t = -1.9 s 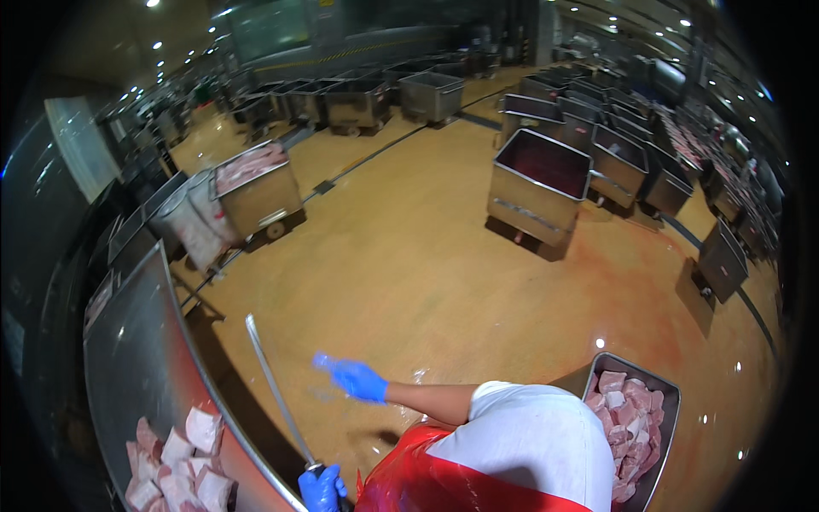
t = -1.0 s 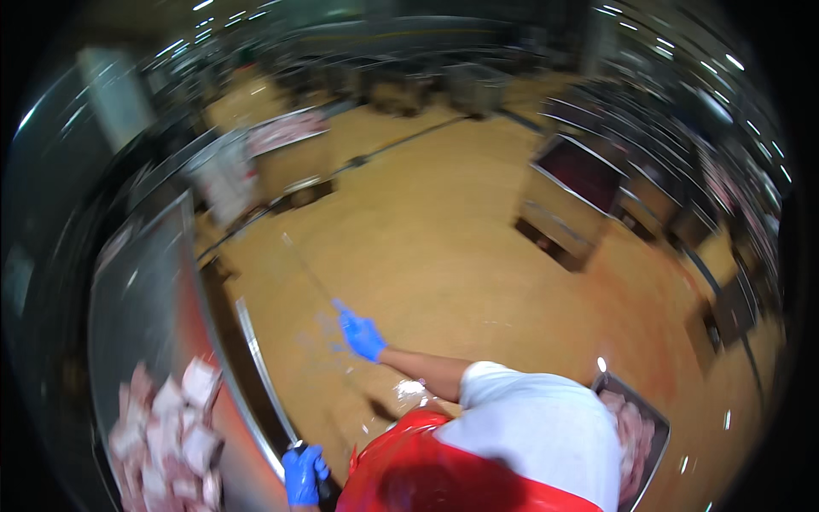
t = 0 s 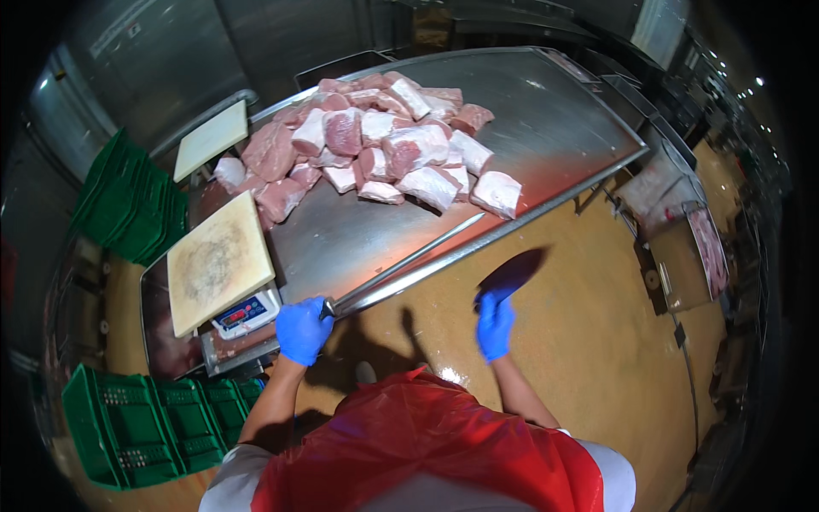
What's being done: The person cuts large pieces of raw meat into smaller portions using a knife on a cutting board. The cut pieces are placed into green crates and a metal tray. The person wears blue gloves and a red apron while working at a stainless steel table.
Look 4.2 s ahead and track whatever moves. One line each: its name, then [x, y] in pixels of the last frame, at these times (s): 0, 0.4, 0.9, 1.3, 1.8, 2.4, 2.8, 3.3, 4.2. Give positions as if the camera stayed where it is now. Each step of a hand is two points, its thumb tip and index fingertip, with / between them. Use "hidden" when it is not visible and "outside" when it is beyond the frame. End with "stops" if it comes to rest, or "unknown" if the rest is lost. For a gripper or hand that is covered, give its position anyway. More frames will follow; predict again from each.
large knife with black handle: [509, 275] [466, 199] [396, 255] [343, 296] [372, 158] [373, 141] [350, 161] [293, 316] [343, 192]
honing steel rod: [397, 266] [387, 238] [324, 231] [355, 260] [321, 290] [300, 291] [273, 290] [268, 300] [278, 288]
left hand: [328, 312]/[323, 310] [297, 305]/[287, 300] [280, 314]/[270, 313] [376, 350]/[376, 353] [330, 355]/[327, 357] [274, 358]/[267, 360] [249, 359]/[242, 360] [315, 375]/[315, 383] [265, 371]/[259, 374]
right hand: [487, 295]/[483, 296] [448, 246]/[446, 251] [423, 280]/[426, 276] [388, 306]/[369, 285] [400, 212]/[395, 204] [352, 207]/[351, 221] [351, 232]/[354, 243] [336, 329]/[317, 315] [334, 234]/[330, 227]

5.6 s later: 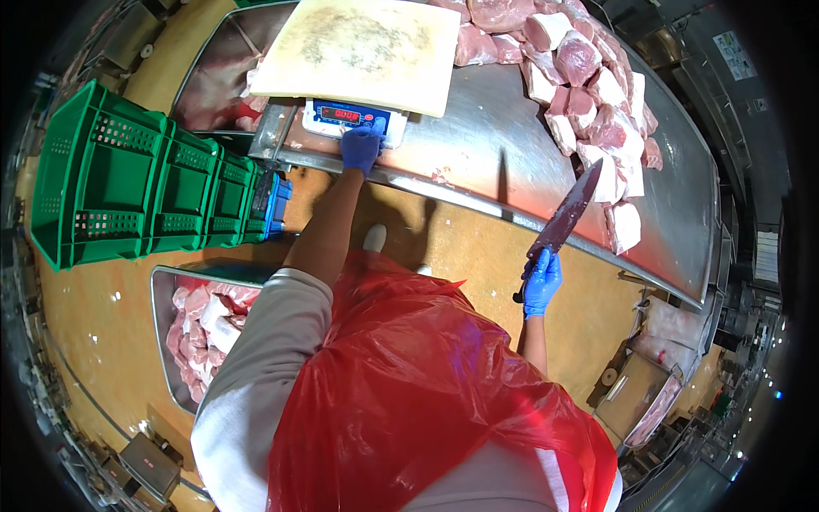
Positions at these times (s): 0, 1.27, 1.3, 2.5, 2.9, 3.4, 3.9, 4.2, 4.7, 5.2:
large knife with black handle: [567, 215] [563, 217] [566, 218] [596, 293] [596, 191] [499, 120] [379, 48] [344, 17] outside [335, 30]
oblong pork loin piece with white fat cap: [599, 174] [599, 174] [599, 174] [562, 168] [429, 56] [377, 49] [377, 49] [377, 49] [377, 49] [383, 50]
left hand: [382, 126]/[382, 139] [376, 128]/[377, 130] [380, 133]/[381, 132] [544, 174]/[545, 163] [432, 76]/[414, 46] [324, 74]/[318, 63] [342, 63]/[340, 60] [318, 65]/[314, 60] [303, 72]/[296, 58] [341, 73]/[339, 69]
right hand: [546, 249]/[535, 254] [541, 252]/[529, 258] [542, 253]/[530, 260] [574, 301]/[562, 303] [575, 214]/[564, 220] [480, 160]/[483, 162] [392, 101]/[394, 85] [361, 62]/[363, 45] [390, 27]/[400, 16] [363, 80]/[366, 72]

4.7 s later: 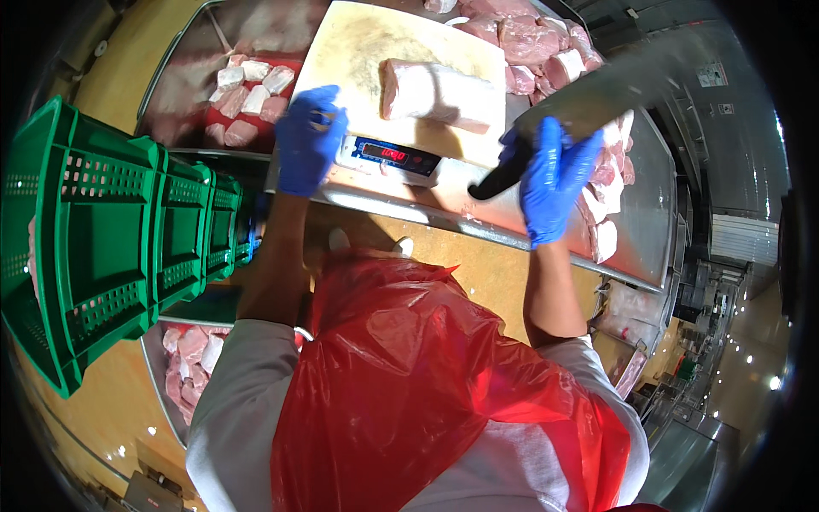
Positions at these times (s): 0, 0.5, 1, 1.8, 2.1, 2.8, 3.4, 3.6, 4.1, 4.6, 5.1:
large knife with black handle: [591, 100] [384, 59] [434, 115] [545, 142] [514, 88] [404, 51] [471, 120] [393, 84] [479, 127] [498, 134] [520, 93]
oblong pork loin piece with white fat cap: [438, 96] [444, 96] [441, 95] [446, 95] [446, 95] [454, 78] [459, 89] [457, 79] [464, 89] [464, 89] [470, 83]
left hand: [346, 117]/[336, 95] [388, 118]/[386, 113] [389, 122]/[386, 100] unknown
right hand: [535, 123]/[544, 110] [423, 134]/[424, 124] [475, 204]/[474, 181] [525, 200]/[528, 197] [497, 117]/[493, 111] [441, 128]/[443, 115] [523, 182]/[521, 166] [449, 144]/[442, 124] [527, 166]/[529, 158] [544, 155]/[540, 148] [528, 143]/[533, 143]

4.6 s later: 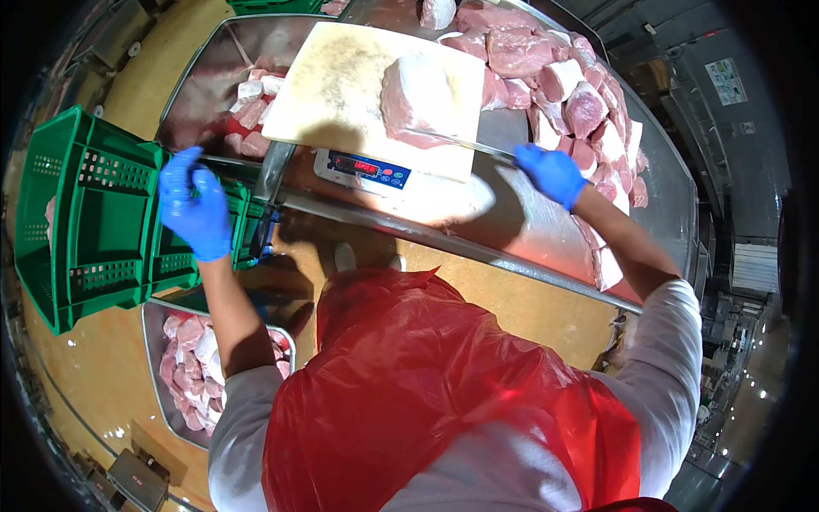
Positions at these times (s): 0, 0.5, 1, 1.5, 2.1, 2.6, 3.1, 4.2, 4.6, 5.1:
large knife with black handle: [471, 145] [482, 99] [458, 103] [406, 91] [487, 137] [476, 137] [523, 130] [338, 60] [444, 165] [377, 117]
small pork trimming: hidden hidden hidden hidden [377, 142] [312, 169] hidden hidden hidden hidden
left hand: [197, 168]/[200, 146] [430, 134]/[427, 131] [401, 130]/[400, 128] [384, 130]/[385, 122] [358, 160]/[356, 149] [291, 153]/[287, 149] [82, 134]/[71, 114] [372, 117]/[365, 118] [336, 132]/[332, 133] [366, 137]/[363, 137]
right hand: [521, 165]/[518, 158] [493, 151]/[501, 150] [480, 157]/[486, 156] [442, 134]/[450, 130] [538, 149]/[533, 141] [519, 153]/[507, 141] [509, 173]/[503, 176] [378, 105]/[386, 97] [493, 199]/[493, 192] [430, 152]/[429, 144]

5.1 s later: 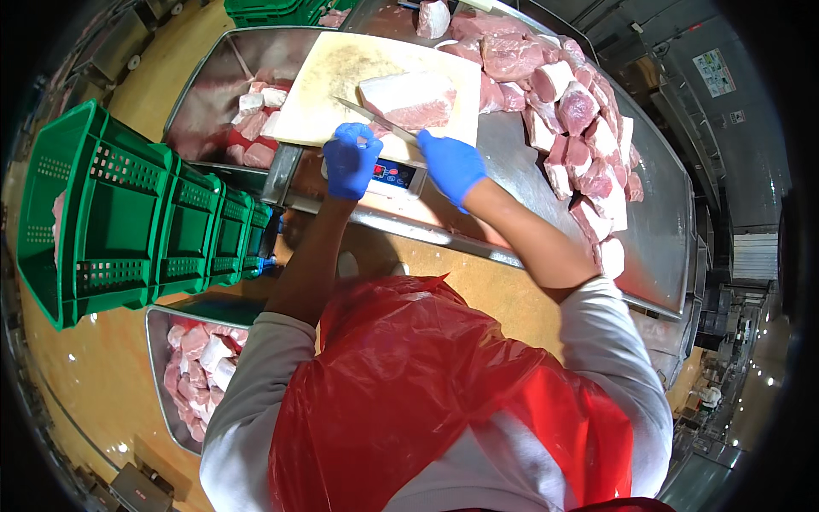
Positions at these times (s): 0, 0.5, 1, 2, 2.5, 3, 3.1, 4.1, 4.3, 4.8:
large knife with black handle: [381, 122] [500, 104] [455, 58] [402, 100] [398, 155] [476, 108] [464, 122] [450, 145] [398, 98] [410, 153]
small pork trimming: [377, 129] [57, 213] hidden hidden hidden hidden hidden hidden hidden hidden
left hand: [371, 141]/[368, 141] [63, 189]/[44, 199] [368, 105]/[368, 98] [370, 114]/[360, 104] [314, 121]/[314, 122] [33, 242]/[26, 239] [50, 211]/[44, 202] [389, 143]/[376, 127] [380, 129]/[369, 123] [364, 138]/[350, 131]
right hand: [432, 152]/[430, 145] [498, 148]/[498, 152] [450, 78]/[445, 79] [433, 167]/[438, 154] [442, 207]/[445, 195] [481, 168]/[492, 163] [474, 177]/[482, 172] [498, 200]/[505, 194] [438, 162]/[444, 155] [442, 193]/[445, 179]

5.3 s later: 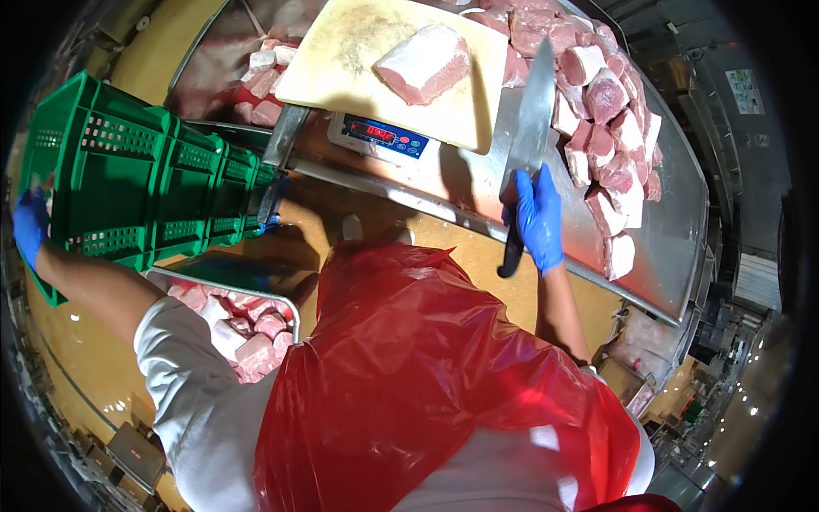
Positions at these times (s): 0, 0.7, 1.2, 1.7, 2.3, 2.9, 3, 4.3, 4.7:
large knife with black handle: [532, 122] outside [606, 205] [597, 299] [586, 316] [615, 263] [615, 257] [457, 194] [380, 66]
oblong pork loin piece with white fat cap: [424, 64] [255, 23] hidden hidden hidden hidden hidden hidden hidden
large pork chunk with fat and red lean end: [622, 183] [622, 183] [622, 183] [622, 183] [605, 171] [559, 115] [521, 102] [403, 90] [406, 119]
left hand: [29, 210]/[25, 206] [202, 162]/[205, 150] [433, 197]/[441, 189] [582, 198]/[604, 190] [587, 168]/[598, 140] [569, 118]/[559, 98] [538, 84]/[539, 75] [332, 86]/[320, 66] [378, 167]/[359, 143]
right hand: [517, 173]/[518, 182] outside [586, 229]/[577, 219] [578, 309]/[574, 305] [571, 321]/[567, 315] [592, 287]/[588, 281] [594, 280]/[589, 276] [504, 274]/[508, 255] [421, 164]/[433, 145]

